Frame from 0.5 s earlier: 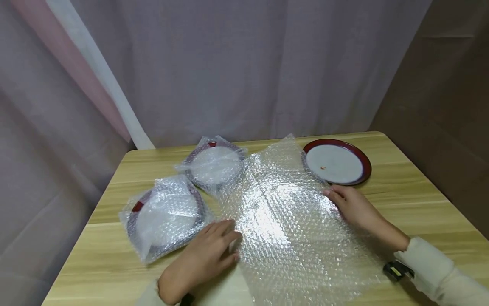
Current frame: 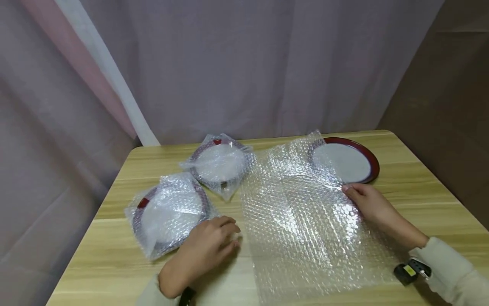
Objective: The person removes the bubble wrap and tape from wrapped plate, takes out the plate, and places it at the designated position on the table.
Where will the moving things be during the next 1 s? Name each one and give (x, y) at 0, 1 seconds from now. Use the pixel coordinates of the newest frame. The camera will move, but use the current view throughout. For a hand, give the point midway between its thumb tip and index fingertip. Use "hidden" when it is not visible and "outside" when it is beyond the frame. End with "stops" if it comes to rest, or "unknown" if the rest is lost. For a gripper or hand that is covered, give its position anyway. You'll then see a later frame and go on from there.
left hand: (247, 236) (227, 219)

